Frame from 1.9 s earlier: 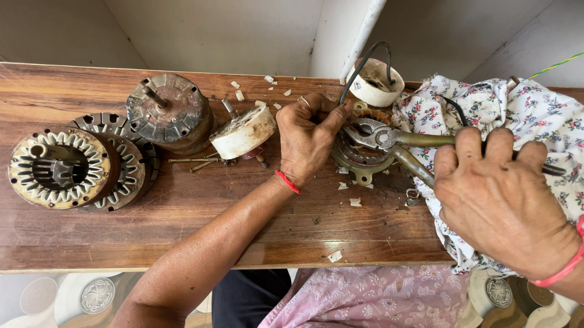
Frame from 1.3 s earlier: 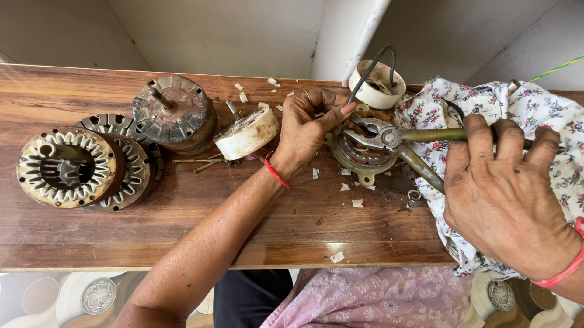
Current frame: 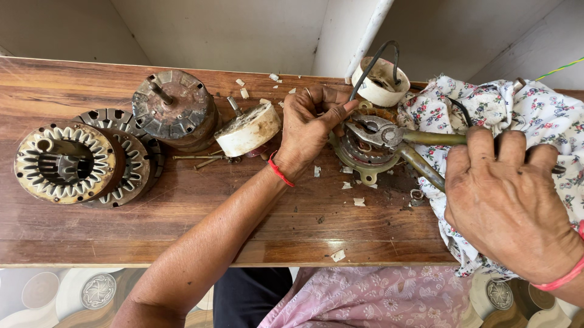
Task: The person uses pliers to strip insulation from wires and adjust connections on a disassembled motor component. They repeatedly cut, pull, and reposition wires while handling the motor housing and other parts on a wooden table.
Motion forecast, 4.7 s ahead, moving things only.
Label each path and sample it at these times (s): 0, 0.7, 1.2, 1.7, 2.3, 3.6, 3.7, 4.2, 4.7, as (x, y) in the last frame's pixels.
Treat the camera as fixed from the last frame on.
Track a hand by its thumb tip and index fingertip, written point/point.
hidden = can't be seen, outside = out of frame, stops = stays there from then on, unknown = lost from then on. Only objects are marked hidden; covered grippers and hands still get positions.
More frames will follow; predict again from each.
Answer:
green-handled pliers: (420, 142) (455, 130) (485, 143) (494, 152) stops
black cable with wire leads: (373, 60) (369, 58) (370, 57) (374, 57) (374, 51) stops
olive motor housing with copper windings: (370, 147) (370, 147) (370, 147) (369, 142) (382, 143) stops
left hand: (352, 105)/(350, 103) (348, 98)/(345, 99) (344, 98)/(344, 99) (346, 95)/(348, 93) (362, 124)/(360, 109) (365, 124)/(362, 118) (362, 130)/(367, 112) (360, 127)/(366, 118) (360, 121)/(361, 118)
right hand: (468, 178)/(484, 168) (495, 176)/(514, 157) (456, 151)/(460, 130) (363, 146)/(372, 133) (367, 142)/(378, 132) stops

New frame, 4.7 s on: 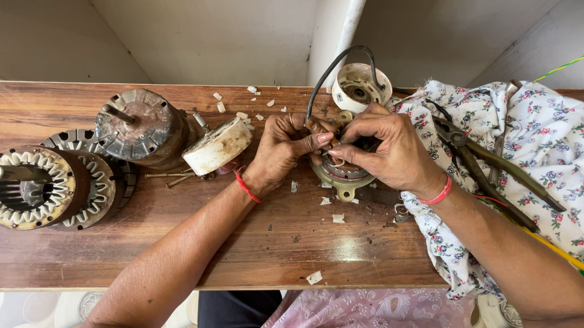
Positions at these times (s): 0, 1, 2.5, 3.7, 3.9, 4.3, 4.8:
black cable with wire leads: (334, 62) (335, 64) (346, 68) (341, 67) stops
left hand: (327, 135)/(329, 132) (323, 136)/(327, 131) (327, 125)/(319, 130) (329, 130)/(322, 133) (330, 128)/(314, 134) (323, 132)/(324, 129) (325, 140)/(328, 130)

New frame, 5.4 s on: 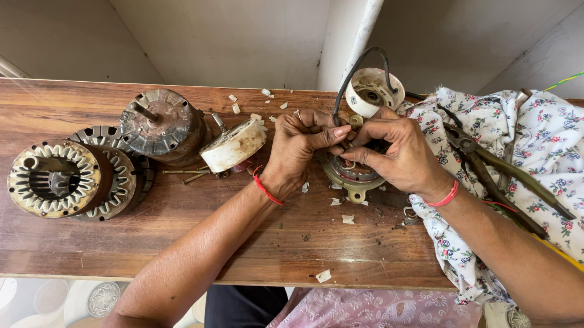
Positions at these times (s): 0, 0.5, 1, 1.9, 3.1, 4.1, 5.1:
olive motor housing with copper windings: (357, 163) (358, 162) (360, 158) (361, 163) (360, 168) (361, 166) (369, 159)
left hand: (342, 131)/(337, 130) (336, 130)/(342, 130) (330, 116)/(346, 129) (338, 116)/(351, 132) (341, 129)/(343, 133) (338, 128)/(337, 131) (336, 117)/(335, 130)
right hand: (347, 159)/(357, 154) (350, 160)/(357, 150) (329, 89)/(331, 92) (337, 94)/(337, 96) (344, 154)/(358, 156) (343, 154)/(360, 156) (417, 72)/(419, 57)

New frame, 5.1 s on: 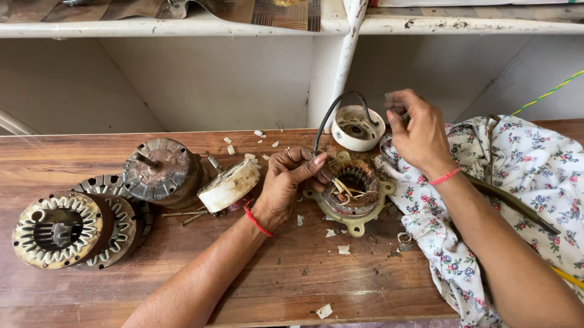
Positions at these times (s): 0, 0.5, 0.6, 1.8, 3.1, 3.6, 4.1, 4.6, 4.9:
black cable with wire leads: (336, 101) (337, 103) (336, 104) (340, 110) (336, 113) (338, 115) (336, 110) (343, 111) (342, 113)
white round motor end cap: (358, 128) (358, 128) (358, 128) (371, 141) (358, 142) stops
left hand: (320, 156)/(320, 167) (319, 155)/(325, 162) (319, 156)/(328, 161) (323, 176)/(331, 159) (319, 161)/(324, 159) (324, 167)/(330, 157) (339, 184)/(319, 136) (341, 186)/(321, 141) (346, 189)/(336, 156)
right hand: (389, 112)/(389, 99) (381, 130)/(388, 122) (376, 135)/(385, 120) (396, 127)/(398, 117) (333, 196)/(344, 196) (339, 167)/(338, 164) (327, 177)/(329, 171) (321, 167)/(326, 170) (317, 164)/(327, 170)

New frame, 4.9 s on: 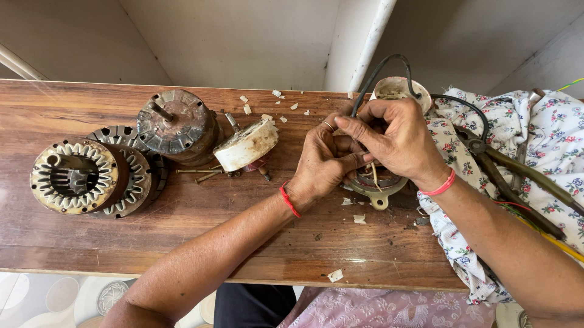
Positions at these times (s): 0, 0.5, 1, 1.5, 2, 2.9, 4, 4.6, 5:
green-handled pliers: (500, 167) (500, 167) (497, 168) (498, 168) (474, 148) (424, 148) (426, 160) (441, 146) (436, 144)
black cable with wire leads: (378, 68) (367, 71) (370, 73) (374, 70) (385, 69) (383, 68) (405, 78) (396, 71) (395, 74)
left hand: (372, 154)/(363, 119) (367, 154)/(357, 113) (347, 132)/(363, 118) (358, 140)/(364, 138) (362, 143)/(364, 144) (368, 147)/(362, 149) (369, 149)/(363, 150) (372, 149)/(359, 155) (373, 148)/(357, 155)
right hand: (345, 125)/(354, 132) (387, 93)/(385, 108) (478, 183)/(503, 154) (517, 218)/(521, 174) (528, 185)/(501, 155) (488, 195)/(478, 164) (474, 192)/(481, 168) (493, 190)/(497, 181) (493, 184)/(492, 169)

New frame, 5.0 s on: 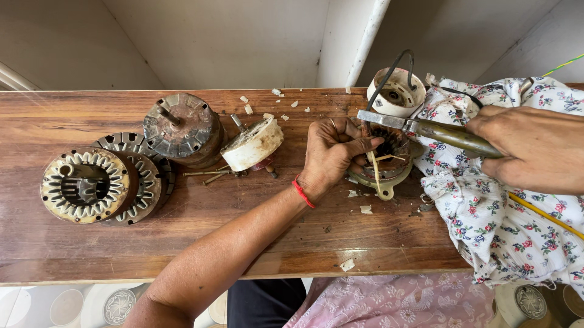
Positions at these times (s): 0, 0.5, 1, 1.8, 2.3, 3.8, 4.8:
green-handled pliers: (436, 131) (439, 134) (439, 132) (440, 138) (437, 145) (559, 156) (559, 156)
black cable with wire leads: (394, 66) (397, 65) (396, 67) (394, 66) (397, 69) (373, 60) (379, 61)
white round motor end cap: (396, 92) (396, 92) (378, 90) (383, 90) stops
left hand: (377, 139)/(361, 146) (379, 139)/(364, 145) (380, 137)/(367, 143) (380, 140)/(369, 145) (379, 138)/(369, 144) (378, 152)/(361, 125) (381, 154)/(357, 119)
right hand: (491, 167)/(489, 153) (495, 161)/(487, 151) (482, 161)/(491, 131) (488, 171)/(494, 154) (489, 174)/(487, 148) (397, 146)/(393, 133) (362, 129)/(367, 128)

